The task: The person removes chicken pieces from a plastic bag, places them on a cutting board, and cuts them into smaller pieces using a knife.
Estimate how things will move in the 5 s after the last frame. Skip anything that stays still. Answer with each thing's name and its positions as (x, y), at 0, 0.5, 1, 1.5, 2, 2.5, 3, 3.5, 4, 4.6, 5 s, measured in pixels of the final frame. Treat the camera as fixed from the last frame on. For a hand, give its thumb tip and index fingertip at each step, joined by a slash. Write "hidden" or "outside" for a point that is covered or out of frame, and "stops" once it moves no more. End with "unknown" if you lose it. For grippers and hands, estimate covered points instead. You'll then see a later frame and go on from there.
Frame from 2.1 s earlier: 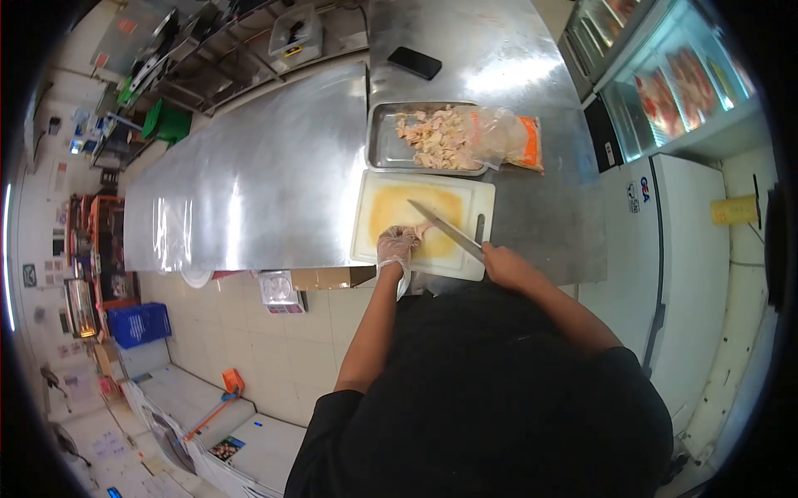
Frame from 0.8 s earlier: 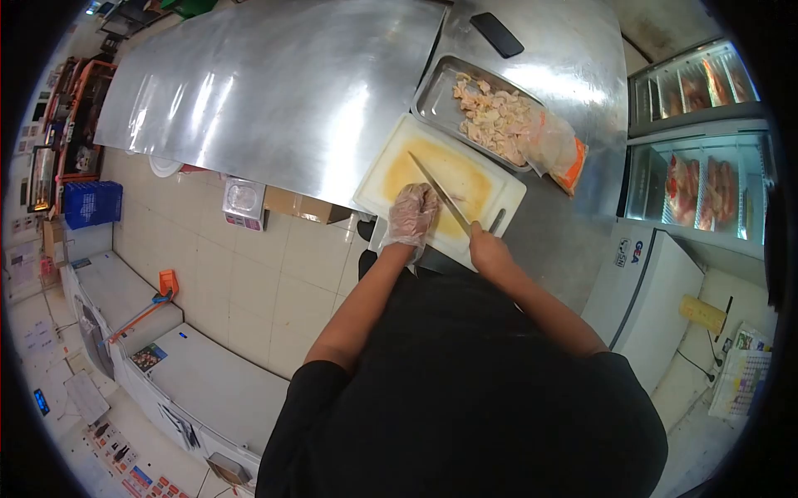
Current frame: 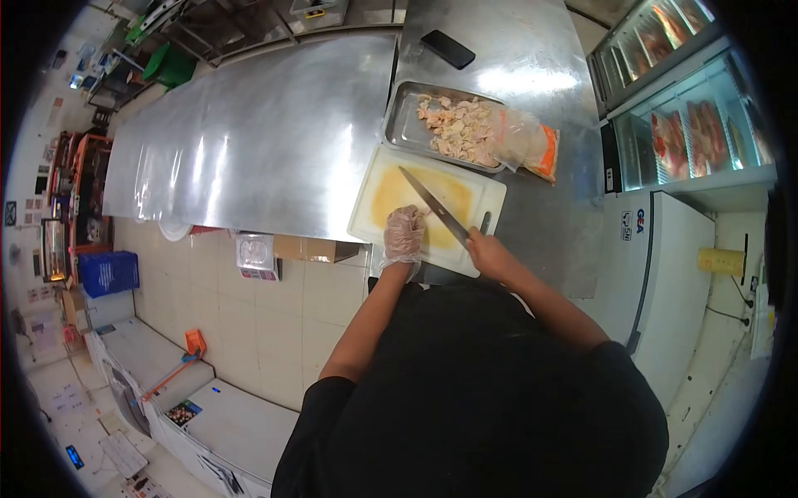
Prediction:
large kitchen knife with yellow handle: (445, 217) (540, 226) (568, 243) (575, 267) (572, 259) (565, 250) (565, 249) (551, 240) (510, 229) (461, 236) (411, 241)
clear and orange plastic bag: (524, 143) (524, 143) (524, 143) (540, 161) (524, 202) (517, 199) stops
small raw chicken piece: (423, 212) (427, 190) hidden hidden hidden hidden hidden hidden hidden hidden hidden
clump of raw chicken pieces: (517, 141) (517, 141) (517, 141) (531, 155) (517, 204) (505, 203) (491, 215) (474, 207) (450, 209) (457, 204) (457, 204)
raw chicken strip: hidden hidden hidden hidden hidden hidden hidden hidden (428, 212) (397, 200) (394, 194)
left hand: (420, 217)/(416, 213) (436, 196)/(434, 191) (493, 136)/(486, 126) (537, 162)/(530, 166) (502, 218)/(505, 210) (494, 222)/(496, 201) (478, 217)/(477, 204) (468, 208)/(461, 196) (428, 206)/(427, 205) (363, 206)/(364, 205) (315, 207)/(316, 197)
right hand: (470, 242)/(474, 240) (544, 259)/(548, 262) (563, 273)/(564, 279) (566, 292)/(563, 299) (566, 289)/(564, 295) (560, 281)/(557, 286) (560, 280)/(560, 284) (552, 270)/(554, 274) (530, 267)/(536, 269) (486, 268)/(490, 268) (438, 266)/(444, 265)

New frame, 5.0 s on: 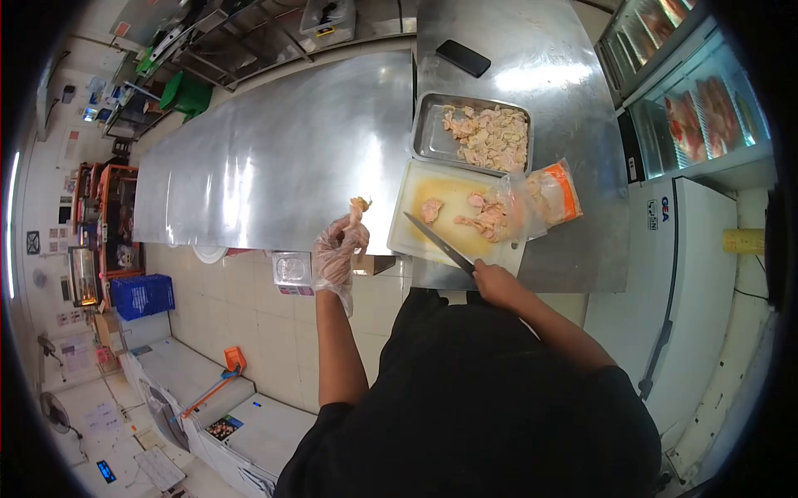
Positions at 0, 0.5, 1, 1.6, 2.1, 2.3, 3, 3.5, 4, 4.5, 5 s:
large kitchen knife with yellow handle: (449, 250) (486, 233) (468, 241) (490, 238) (462, 236) (466, 230) (423, 241) (393, 195) (420, 238) (395, 195) (444, 224)
raw chicken strip: (431, 209) (445, 207) (431, 216) (437, 213) (407, 212) (416, 210) (395, 220) (394, 220) (393, 221) (392, 227) (420, 215)
left hand: (358, 227)/(358, 217) (440, 220)/(437, 209) (424, 219)/(415, 217) (415, 223)/(410, 221) (397, 225)/(390, 229) (422, 215)/(418, 212) (398, 216)/(390, 210) (401, 222)/(397, 221) (392, 217)/(388, 218) (394, 225)/(389, 226) (413, 209)/(408, 211)
right hand: (477, 272)/(482, 271) (495, 269)/(501, 272) (476, 276)/(482, 278) (500, 272)/(504, 271) (477, 270)/(483, 270) (474, 272)/(478, 278) (439, 272)/(446, 273) (407, 223)/(410, 218) (436, 274)/(439, 265) (411, 220)/(413, 215) (453, 262)/(459, 260)

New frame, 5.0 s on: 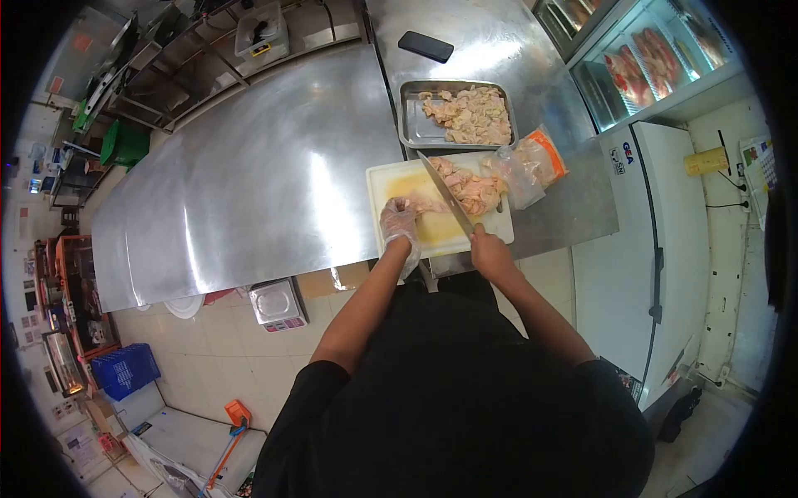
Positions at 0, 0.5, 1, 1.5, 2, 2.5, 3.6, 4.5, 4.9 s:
large kitchen knife with yellow handle: (455, 205) (453, 210) (452, 205) (425, 235) (385, 196) (384, 196) (432, 217) (418, 186) (432, 189)
raw chicken strip: (424, 204) (421, 211) (419, 214) (417, 215) (400, 225) (399, 224) (416, 209) (423, 204) (423, 212)
left hand: (415, 199)/(408, 203) (401, 215)/(394, 219) (399, 218)/(392, 222) (401, 221)/(398, 222) (402, 232)/(400, 230) (399, 232)/(400, 225) (416, 209)/(413, 207) (422, 207)/(420, 205) (426, 219)/(417, 210)
right hand: (473, 240)/(478, 237) (467, 238)/(473, 238) (471, 232)/(477, 232) (450, 262)/(454, 260) (411, 223)/(416, 219) (413, 223)/(413, 217) (452, 248)/(454, 238) (440, 218)/(443, 218) (453, 216)/(458, 211)

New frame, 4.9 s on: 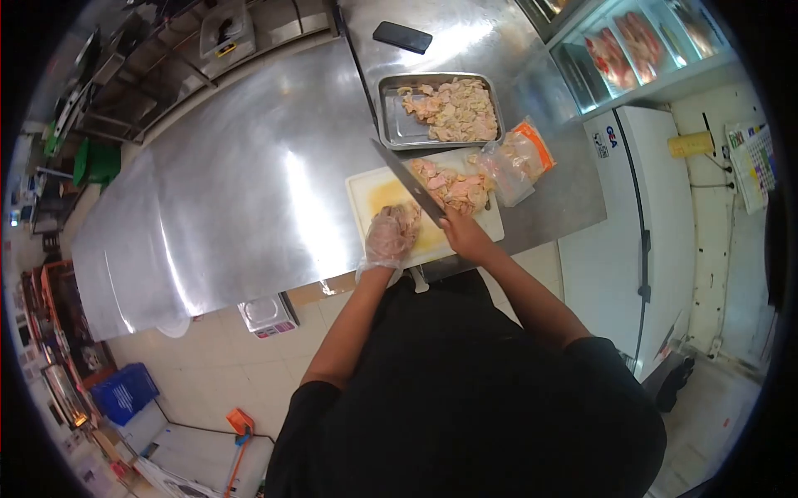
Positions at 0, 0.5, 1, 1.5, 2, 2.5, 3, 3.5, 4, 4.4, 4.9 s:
large kitchen knife with yellow handle: (419, 194) (498, 209) (536, 195) (509, 194) (439, 215) (426, 223) (418, 241) (401, 231) (396, 213) (377, 204) (421, 217)
raw chicken strip: hidden hidden hidden (422, 203) (402, 220) (398, 222) (397, 218) (398, 216) (395, 217) (401, 209) (398, 210)
left hand: (414, 225)/(404, 216) (413, 203)/(409, 194) (429, 140)/(417, 126) (420, 207)/(415, 211) (393, 229)/(384, 232) (387, 230)/(378, 230) (373, 237)/(368, 235) (383, 228)/(379, 227) (382, 231)/(381, 227) (390, 223)/(390, 221) (389, 213)/(386, 209)
right hand: (443, 221)/(447, 215) (511, 244)/(517, 246) (545, 230)/(549, 232) (530, 226)/(533, 225) (464, 237)/(466, 234) (458, 247)/(464, 244) (450, 262)/(456, 258) (437, 253)/(437, 249) (429, 237)/(431, 230) (415, 229)/(413, 224) (453, 242)/(452, 233)

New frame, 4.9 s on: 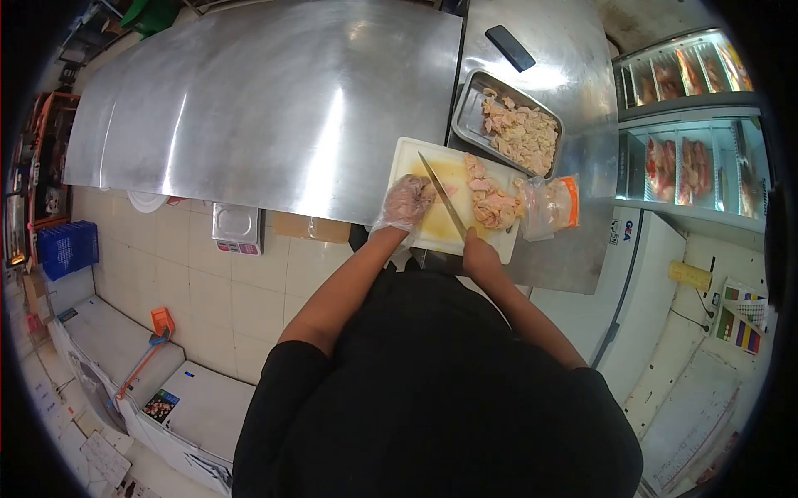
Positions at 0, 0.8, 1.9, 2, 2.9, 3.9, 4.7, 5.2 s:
large kitchen knife with yellow handle: (451, 208) (461, 204) (550, 204) (542, 216) (463, 210) (433, 227) (425, 197) (410, 167)
raw chicken strip: hidden hidden (478, 191) (470, 191) (436, 199) (432, 201) (431, 203) (424, 197)
left hand: (428, 189)/(427, 184) (417, 217)/(416, 195) (485, 188)/(478, 183) (475, 191)/(467, 187) (423, 202)/(414, 202) (404, 211)/(400, 203) (412, 211)/(409, 210) (419, 202)/(414, 203)
right hand: (469, 245)/(470, 237) (478, 238)/(480, 232) (547, 238)/(544, 244) (539, 246)/(537, 251) (479, 243)/(482, 243) (457, 258)/(461, 257) (440, 231)/(446, 230) (425, 199)/(431, 194)

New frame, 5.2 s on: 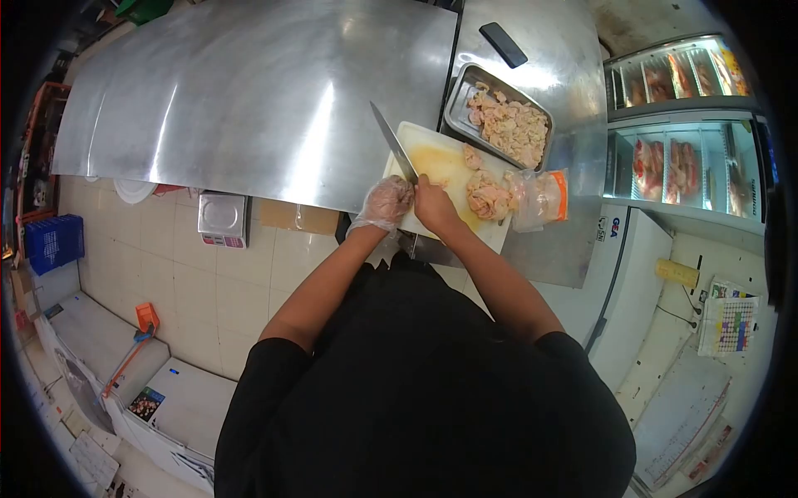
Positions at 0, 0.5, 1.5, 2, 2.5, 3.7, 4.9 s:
large kitchen knife with yellow handle: (401, 156) (418, 164) (450, 176) (439, 199) (561, 156) (505, 205) (486, 205)
clump of raw chicken pieces: (490, 195) (490, 195) (490, 195) (490, 195) (490, 195) (490, 179) (471, 183)
left hand: (410, 191)/(405, 192) (420, 188)/(417, 188) (421, 195)/(418, 187) (433, 188)/(427, 182) (500, 175)/(491, 158) (479, 182)/(476, 176) (429, 164)/(428, 161)
right hand: (417, 188)/(422, 183) (432, 199)/(437, 193) (462, 204)/(466, 201) (454, 225)/(458, 224) (557, 188)/(557, 188) (509, 238)/(511, 242) (493, 239)/(496, 242)

